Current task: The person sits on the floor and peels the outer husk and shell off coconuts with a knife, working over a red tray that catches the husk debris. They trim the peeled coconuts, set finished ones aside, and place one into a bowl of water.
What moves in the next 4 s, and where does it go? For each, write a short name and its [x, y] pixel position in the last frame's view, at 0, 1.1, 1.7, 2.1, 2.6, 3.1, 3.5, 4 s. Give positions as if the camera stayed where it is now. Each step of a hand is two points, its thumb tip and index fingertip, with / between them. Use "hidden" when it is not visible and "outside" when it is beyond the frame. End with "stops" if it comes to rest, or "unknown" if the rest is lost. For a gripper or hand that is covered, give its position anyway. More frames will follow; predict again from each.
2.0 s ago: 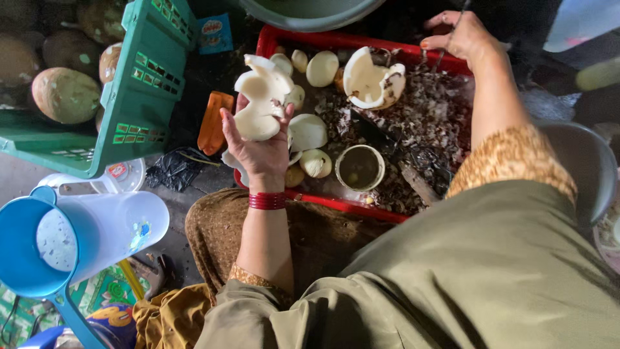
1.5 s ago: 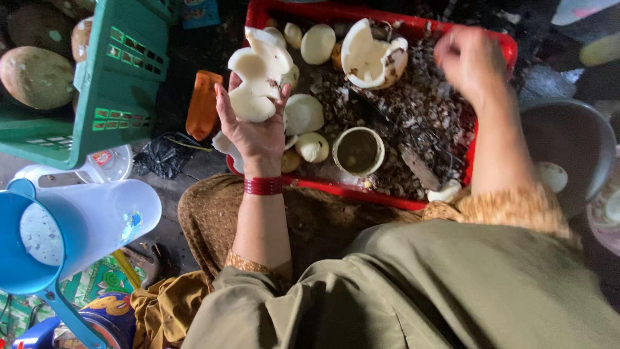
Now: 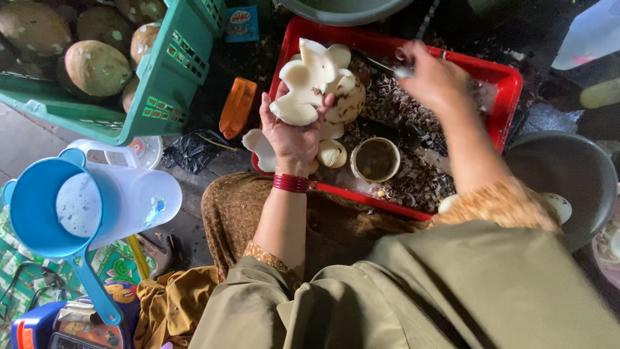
large white coconut flesh piece: [304, 83] [372, 114] [389, 119] [377, 111] [371, 113] [379, 106] stops
large wooden-handled knife: [412, 74] [449, 138] [448, 156] [452, 162] [447, 143] [438, 156] [427, 148] [445, 137]
left hand: [260, 94]/[289, 75] [351, 108]/[354, 91] [366, 107]/[376, 91] [358, 100]/[361, 83] [358, 102]/[365, 87] [357, 97]/[368, 76] [350, 96]/[374, 80] [356, 97]/[372, 79]
right hand: [406, 87]/[414, 56] [417, 120]/[423, 130] [409, 132]/[418, 144] [417, 114]/[420, 122] [402, 126]/[412, 131] [407, 128]/[402, 138] [393, 139]/[401, 149] [405, 117]/[416, 127]

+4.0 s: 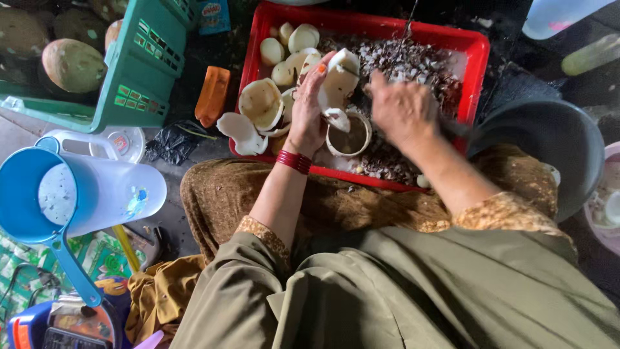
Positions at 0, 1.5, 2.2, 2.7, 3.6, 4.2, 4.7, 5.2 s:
large white coconut flesh piece: [338, 84] [357, 79] [352, 70] [355, 70] [349, 71] [342, 74] [388, 69] [414, 56]
large wooden-handled knife: [412, 110] [410, 133] [398, 131] [403, 126] [408, 120] [415, 97] [429, 83] [449, 81]
left hand: [317, 72]/[333, 55] [332, 79]/[333, 57] [321, 73]/[331, 49] [312, 74]/[328, 49] [306, 74]/[327, 58] [328, 98]/[330, 74] [364, 129]/[368, 93] [368, 126]/[373, 102]
right hand: [371, 92]/[384, 102] [372, 102]/[379, 105] [366, 116]/[356, 109] [373, 110]/[367, 109] [363, 105]/[368, 113] [381, 86]/[402, 54] [407, 65]/[418, 67] [430, 66]/[434, 56]

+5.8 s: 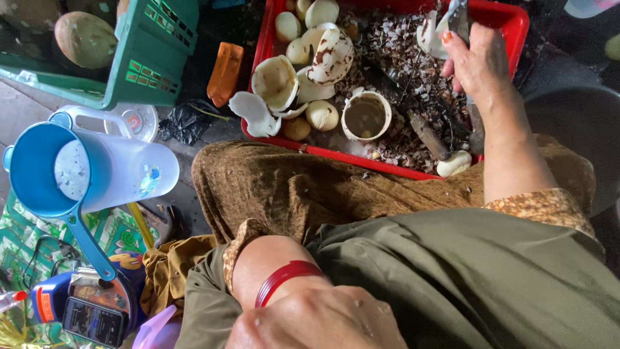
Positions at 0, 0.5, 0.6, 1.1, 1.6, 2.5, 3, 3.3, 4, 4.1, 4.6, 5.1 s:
small white coconut flesh piece: [381, 88] [370, 63] [371, 72] [353, 77] [348, 73] [349, 79] [348, 77] [357, 74] [363, 90] stops
large wooden-handled knife: [467, 73] [446, 84] [444, 87] [434, 116] [428, 118] [438, 107] [445, 109] [458, 103] [473, 93] [463, 109] [468, 98] [470, 95]
left hand: [439, 300]/[519, 177] [367, 74]/[358, 32] [364, 77]/[368, 48] [330, 67]/[358, 52] [323, 66]/[351, 52] [334, 64]/[352, 46] [325, 61]/[349, 43] [343, 63]/[364, 46] [344, 76]/[368, 66] stops
right hand: [446, 41]/[447, 50] [417, 66]/[418, 75] [417, 58]/[419, 78] [371, 103]/[385, 115] [366, 97]/[381, 107] [396, 75]/[406, 76] [388, 94]/[392, 105] [383, 90]/[397, 99] [376, 94]/[400, 109] [370, 94]/[392, 102] [375, 90]/[399, 95] [374, 103]/[393, 119]

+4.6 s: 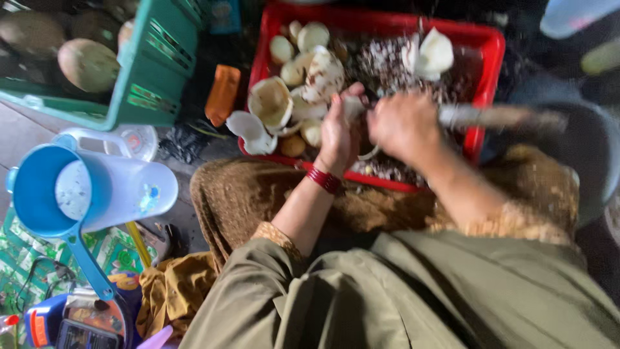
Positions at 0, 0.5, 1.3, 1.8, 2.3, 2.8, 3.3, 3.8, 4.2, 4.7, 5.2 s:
large white coconut flesh piece: [428, 54] [428, 54] [428, 54] [428, 54] [428, 54] [428, 54] [428, 54] [428, 54] [428, 54] [422, 62] [311, 21]
small white coconut flesh piece: [352, 108] [352, 108] [343, 112] [334, 112] [336, 104] [341, 89] hidden hidden hidden hidden hidden
large wooden-handled knife: [450, 116] [453, 113] [450, 149] [538, 167] [436, 141] [404, 128] [455, 99] [406, 131] [410, 133] [458, 78] [379, 44]
brown-speckled coconut half: [324, 74] [324, 74] [324, 74] [324, 74] [324, 74] [324, 74] [321, 75] [323, 75] [270, 22] [299, 54] [299, 54]
left hand: [334, 95]/[357, 87] [335, 96]/[360, 86] [316, 93]/[352, 85] [307, 93]/[341, 84] [328, 107]/[344, 87] [326, 92]/[332, 77] [317, 88]/[300, 59] [337, 98]/[325, 83] [288, 66]/[278, 49] [298, 84]/[280, 50] [285, 80]/[267, 59]
right hand: [364, 110]/[387, 114] [364, 121]/[383, 136] [390, 156]/[412, 181] [419, 301]/[419, 266] [378, 128]/[388, 122] [403, 113]/[397, 89] [428, 77]/[428, 72] [374, 123]/[373, 105] [373, 126]/[371, 105] [431, 60]/[445, 71] [355, 17]/[355, 0]

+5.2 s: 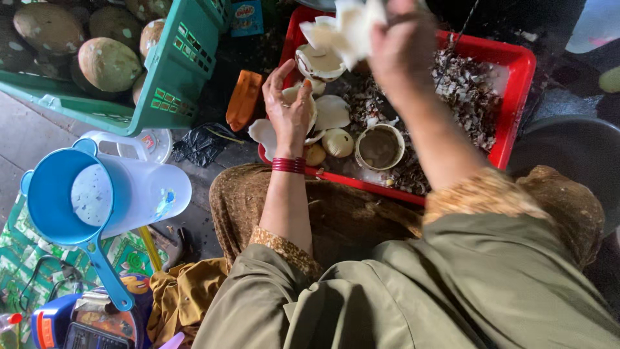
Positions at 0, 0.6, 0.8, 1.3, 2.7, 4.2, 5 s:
large white coconut flesh piece: [347, 31] [319, 57] stops
large wooden-handled knife: [407, 53] [441, 69] [449, 73] stops
whole brown coconut: hidden hidden hidden hidden outside outside [385, 154]
gray plastic basin: [570, 174] [570, 174] [570, 174] [570, 174] [570, 174] [570, 174] [606, 207]
left hand: [308, 86]/[291, 64] [315, 86]/[298, 64] [309, 81]/[296, 62] [324, 74]/[318, 57] outside outside [398, 175]/[387, 119]
right hand: [387, 26]/[390, 10] [413, 78]/[424, 55] [443, 101]/[446, 91] [426, 146]/[428, 122] [443, 142]/[444, 98] [488, 135]/[484, 100] [574, 180]/[586, 168]

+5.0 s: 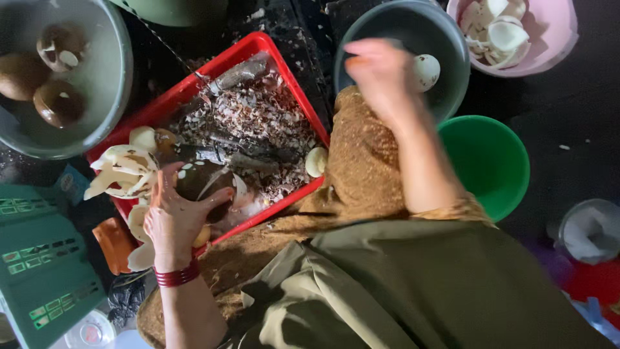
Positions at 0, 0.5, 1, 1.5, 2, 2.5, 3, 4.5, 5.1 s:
whole brown coconut: [205, 188] [206, 185] [190, 190] [173, 213] [180, 208] [204, 186] [203, 176] [198, 170] [191, 171]
small wooden-handled knife: [232, 159] [232, 159] hidden hidden hidden hidden [232, 138] [191, 121] [191, 121]
metal peeler: hidden hidden hidden hidden hidden hidden hidden [262, 78] [195, 156]
gray plastic basin: [403, 64] [396, 30] stops
left hand: [230, 192]/[181, 166] [229, 191]/[180, 161] [209, 198]/[170, 167] [184, 223]/[152, 189] [198, 201]/[166, 176] [228, 202]/[188, 176] [232, 197]/[165, 163] [234, 182]/[162, 168] [232, 172]/[164, 159]
right hand: [348, 76]/[346, 61] [374, 113]/[371, 118] [378, 147]/[380, 148] [397, 191]/[400, 186] [399, 196]/[400, 192] [422, 108]/[424, 108] [255, 146]/[243, 126] [261, 102]/[245, 77] [208, 164]/[198, 158]

